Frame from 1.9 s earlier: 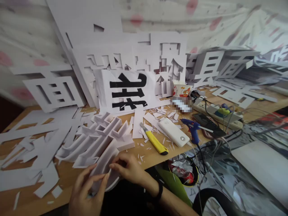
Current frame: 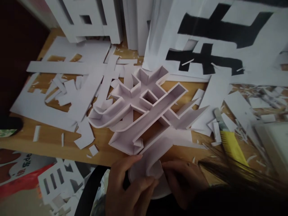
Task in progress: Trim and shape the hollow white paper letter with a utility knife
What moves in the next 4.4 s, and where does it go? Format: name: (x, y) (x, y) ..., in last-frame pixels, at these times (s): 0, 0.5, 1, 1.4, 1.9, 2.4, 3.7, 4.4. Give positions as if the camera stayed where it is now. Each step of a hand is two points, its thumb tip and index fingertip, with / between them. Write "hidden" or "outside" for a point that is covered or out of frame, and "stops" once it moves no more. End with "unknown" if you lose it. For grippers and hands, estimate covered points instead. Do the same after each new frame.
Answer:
hollow white 3D paper character: (148, 117) (149, 117) (147, 122) (153, 129) (155, 125) (155, 129) (148, 125) (154, 138)
left hand: (147, 177)/(151, 180) (149, 177)/(152, 181) (152, 175)/(152, 181) (155, 188)/(158, 177) (216, 203)/(202, 148) (208, 192)/(205, 150) (142, 175)/(130, 160) (155, 201)/(160, 205)

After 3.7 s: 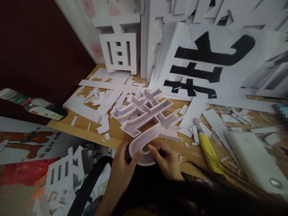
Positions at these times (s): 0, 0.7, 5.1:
hollow white 3D paper character: (146, 120) (148, 123) (270, 61)
left hand: (138, 152)/(131, 145) (144, 164)/(147, 167) (169, 200)/(172, 211)

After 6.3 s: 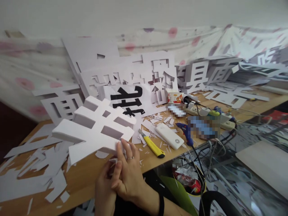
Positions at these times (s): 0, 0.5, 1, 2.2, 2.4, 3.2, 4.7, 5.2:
hollow white 3D paper character: (97, 129) (95, 131) (91, 130) (133, 125) (138, 129) (156, 120) (139, 102) (135, 100)
left hand: (119, 159)/(119, 159) (112, 161)/(116, 158) (113, 161)/(113, 159) (117, 159)/(107, 149) (118, 164)/(108, 152) (115, 176)/(100, 164) (121, 140)/(106, 131) (119, 136)/(107, 127)
right hand: (107, 178)/(117, 143) (109, 186)/(118, 147) (106, 190)/(112, 152) (123, 155)/(131, 139) (121, 157)/(125, 138) (128, 166)/(131, 158) unknown

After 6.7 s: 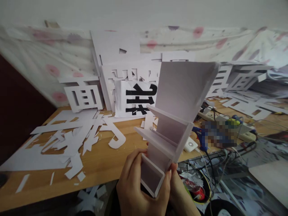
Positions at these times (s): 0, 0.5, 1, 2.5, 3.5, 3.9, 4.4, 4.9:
hollow white 3D paper character: (176, 123) (161, 126) (156, 126) (152, 126) (149, 126) (152, 126) stops
left hand: (162, 167)/(149, 153) (156, 166)/(142, 153) (154, 166)/(139, 154) (152, 160)/(141, 152) (150, 162)/(139, 153) (151, 161)/(140, 152) (151, 160)/(140, 152) (149, 159)/(139, 152)

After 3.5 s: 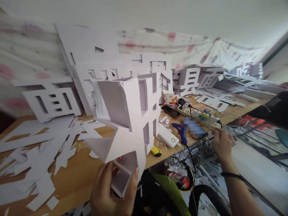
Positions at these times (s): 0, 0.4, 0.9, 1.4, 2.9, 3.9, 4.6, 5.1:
hollow white 3D paper character: (130, 129) (134, 129) (134, 129) (133, 129) (132, 131) (131, 122) (131, 108) (126, 123)
left hand: (132, 168)/(120, 160) (133, 167)/(121, 159) (133, 166)/(121, 160) (131, 165)/(120, 159) (130, 169)/(119, 161) (134, 173)/(124, 161) (139, 177)/(126, 167) (134, 174)/(122, 164)
right hand: (215, 131)/(212, 130) (215, 134)/(210, 135) (216, 135)/(209, 136) (205, 121)/(201, 124) unknown

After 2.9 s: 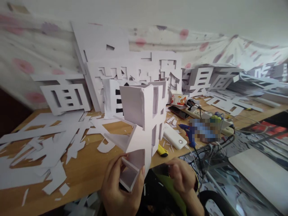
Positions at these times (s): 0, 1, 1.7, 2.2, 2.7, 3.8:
hollow white 3D paper character: (142, 129) (141, 120) (142, 106) (136, 121) (136, 125) (121, 119)
left hand: (139, 165)/(128, 156) (143, 170)/(133, 157) (149, 175)/(136, 163) (143, 171)/(131, 160) (137, 166)/(127, 157) (129, 164)/(118, 157)

